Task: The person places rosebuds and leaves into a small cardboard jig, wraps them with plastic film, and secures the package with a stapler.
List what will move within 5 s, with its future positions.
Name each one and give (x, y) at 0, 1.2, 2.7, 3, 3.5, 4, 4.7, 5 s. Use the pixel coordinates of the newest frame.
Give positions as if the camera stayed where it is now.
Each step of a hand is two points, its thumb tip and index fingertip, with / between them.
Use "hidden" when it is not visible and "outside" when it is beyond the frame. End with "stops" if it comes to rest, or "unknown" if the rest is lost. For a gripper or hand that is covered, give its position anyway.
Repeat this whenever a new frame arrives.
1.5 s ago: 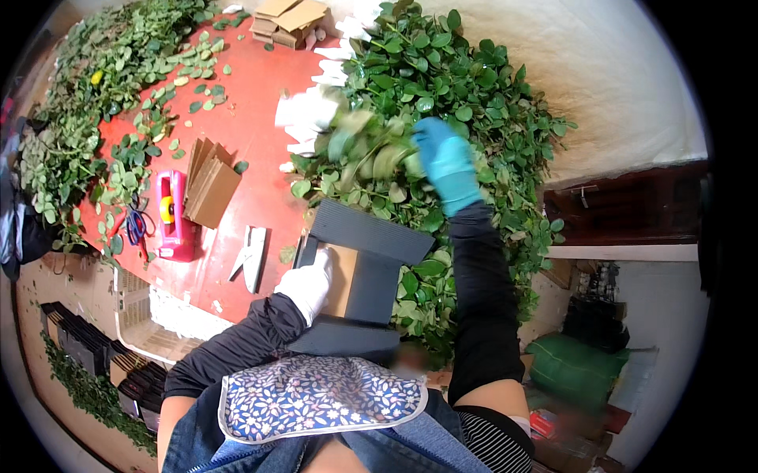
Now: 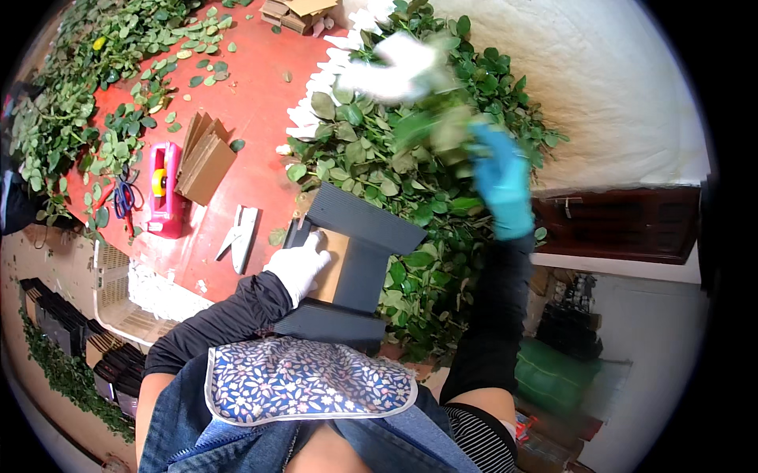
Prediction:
leafy rose stem: (441, 118) (370, 307) (371, 310) (368, 312) (369, 308) (381, 310) stops
leafy rose stem: (450, 104) (379, 293) (416, 294) (377, 293) (381, 294) (396, 294) stops
leafy rose stem: hidden hidden hidden hidden hidden (369, 151) (369, 149) (373, 209)
left hand: (310, 284)/(325, 256) (313, 283)/(319, 240) (307, 292)/(319, 235) (314, 293)/(323, 236) (310, 297)/(324, 278) (310, 289)/(318, 280) stops
right hand: (482, 164)/(477, 130) (386, 308)/(381, 293) (446, 302)/(441, 283) (384, 298)/(377, 290) (381, 305)/(377, 289) (386, 173)/(389, 158) (396, 164)/(393, 156) (441, 241)/(436, 224)

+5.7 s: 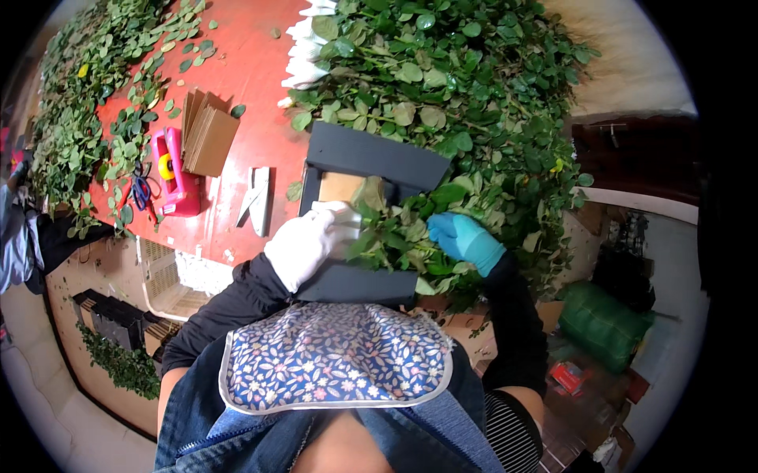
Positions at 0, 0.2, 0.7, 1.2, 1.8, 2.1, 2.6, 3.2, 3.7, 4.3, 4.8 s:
leafy rose stem: (412, 225) (413, 222) (426, 218) (426, 218) (426, 218) (426, 218) hidden hidden hidden hidden hidden
leafy rose stem: hidden hidden (387, 95) (391, 92) hidden (436, 44) (409, 213) (412, 217) (416, 211) stops
leafy rose stem: hidden hidden hidden hidden hidden hidden hidden hidden (368, 98) (379, 90) (641, 49)
left hand: (340, 242)/(346, 225) (336, 242)/(346, 220) (337, 245)/(345, 219) (341, 234)/(343, 220) (333, 237)/(340, 215) (336, 240)/(346, 213) (332, 242)/(337, 212) (336, 235)/(343, 215) (335, 242)/(338, 222) (334, 237)/(339, 222) (332, 238)/(345, 219)
right hand: (435, 234)/(430, 225) (431, 234)/(427, 225) (397, 104)/(402, 94) (406, 101)/(410, 93) (643, 76)/(637, 58) (561, 127)/(559, 98) (442, 228)/(442, 213) (436, 238)/(437, 223) (392, 106)/(390, 95) (400, 97)/(402, 92) (631, 92)/(630, 71)

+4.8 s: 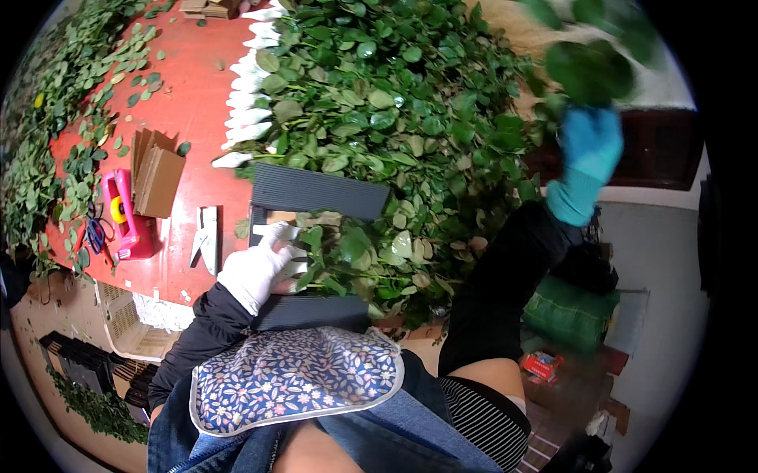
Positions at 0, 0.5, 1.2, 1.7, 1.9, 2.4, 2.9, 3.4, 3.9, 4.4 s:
leafy rose stem: (586, 65) (593, 105) (357, 224) (353, 227) (350, 226) (344, 226) (344, 222) (343, 226) (341, 226) (335, 227)
white mesh bud sleeves: hidden hidden (287, 246) (287, 246) (284, 248) (267, 248) (252, 251) (242, 245) (259, 264) (145, 296)
left hand: (281, 272)/(292, 253) (282, 268)/(292, 250) (276, 263)/(287, 244) (279, 269)/(288, 246) (276, 265)/(277, 233) (246, 243)/(243, 251) (249, 234)/(248, 225) (225, 231)/(228, 230) (263, 252)/(263, 244) (171, 303)/(164, 298)
right hand: (572, 106)/(572, 86) (577, 155)/(584, 123) (394, 233)/(389, 205) (314, 235)/(316, 221) (321, 238)/(315, 222) (310, 241)/(297, 225) (313, 239)/(309, 219) (306, 237)/(303, 222) (306, 250)/(308, 241) (310, 260)/(312, 247)

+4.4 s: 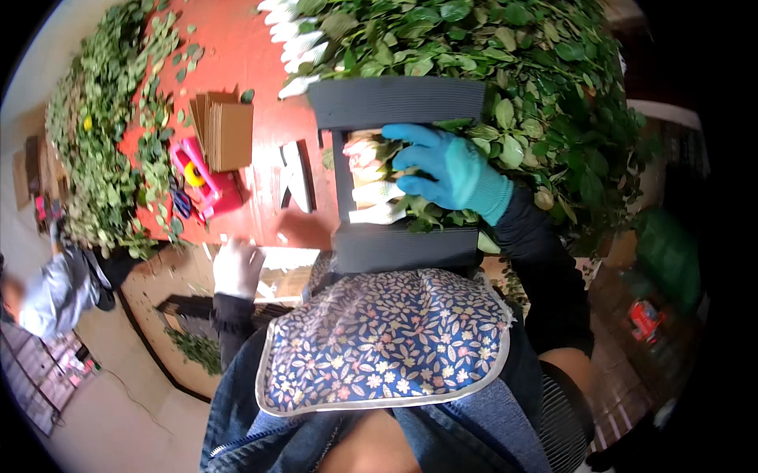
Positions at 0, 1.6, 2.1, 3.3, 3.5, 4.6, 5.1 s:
leafy rose stem: (432, 142) (421, 145) (421, 145) (432, 130) (434, 136) (427, 130) (428, 125)
white mesh bud sleeves: (237, 248) (270, 286) hidden hidden hidden hidden hidden
left hand: (266, 250)/(258, 246) (276, 284)/(267, 298) (345, 206)/(356, 196) (374, 208)/(373, 201) (382, 201)/(385, 183) (385, 178)/(383, 160) (381, 192)/(381, 168)
right hand: (408, 185)/(408, 169) (417, 213)/(426, 204) (409, 213)/(422, 204) (402, 184)/(403, 168) (404, 179)/(400, 161) (397, 174)/(391, 155) (405, 146)/(406, 135)

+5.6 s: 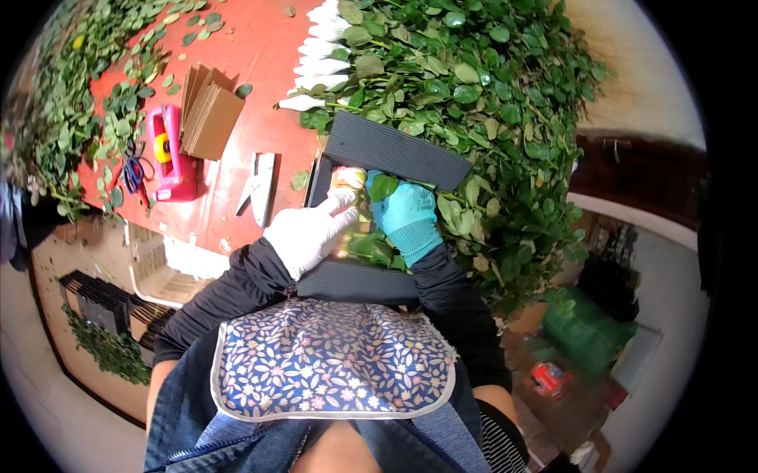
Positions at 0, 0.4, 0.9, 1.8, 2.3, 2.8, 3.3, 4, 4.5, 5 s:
leafy rose stem: (403, 193) (399, 196) (402, 199) (402, 199) (402, 199) (402, 199) (403, 185) (408, 186) (415, 186) (419, 188)
left hand: (337, 235)/(352, 213) (336, 219)/(354, 187) (336, 217)/(352, 189) (319, 213)/(340, 185) (342, 217)/(356, 189) (311, 208)/(317, 182) (328, 191)/(334, 171) (325, 208)/(333, 192) (352, 194)/(352, 186) (354, 205)/(351, 194)
right hand: (372, 197)/(381, 189) (371, 206)/(371, 191) (434, 220)/(436, 199) (407, 233)/(408, 210) (405, 230)/(408, 208) (378, 203)/(390, 199) (381, 201)/(392, 198) (386, 209)/(394, 201) (376, 218)/(380, 202) (365, 221)/(377, 214)

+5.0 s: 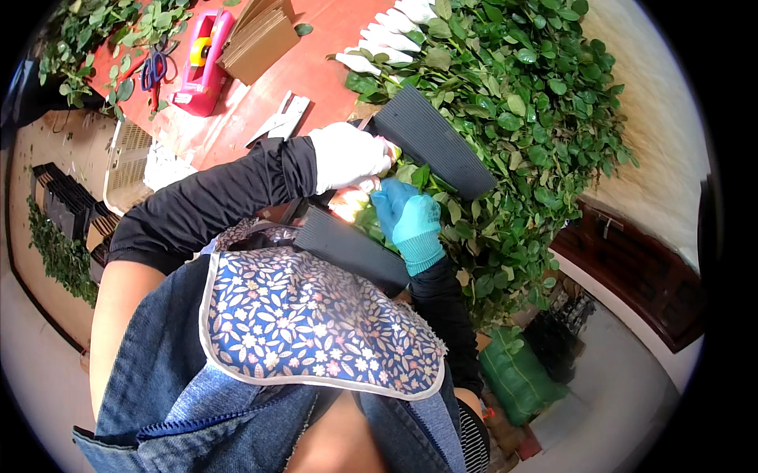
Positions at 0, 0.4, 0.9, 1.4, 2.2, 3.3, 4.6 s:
black corrugated wrapper: (426, 149) (426, 149) (426, 149) (426, 149) (426, 149) (372, 204) (387, 190)
brown cardboard divider: hidden hidden hidden hidden (271, 27) (372, 191) (396, 158)
left hand: (373, 177)/(373, 166) (371, 179)/(366, 172) (354, 224)/(349, 215) (360, 224)/(364, 225) (252, 38)/(247, 27) (349, 197)/(370, 158) (342, 205)/(368, 177)
right hand: (376, 196)/(389, 194) (364, 213)/(374, 214) (379, 230)/(383, 224) (380, 217)/(384, 212) (390, 226)/(402, 202) (371, 257)/(376, 237) (406, 258)/(367, 248)

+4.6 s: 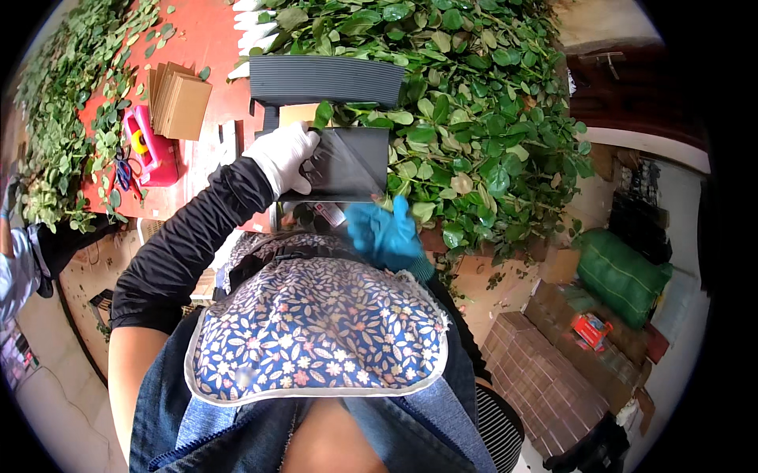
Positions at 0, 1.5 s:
left hand: (303, 185)/(308, 148) (312, 182)/(321, 127)
right hand: (397, 200)/(357, 211) (340, 76)/(344, 32)

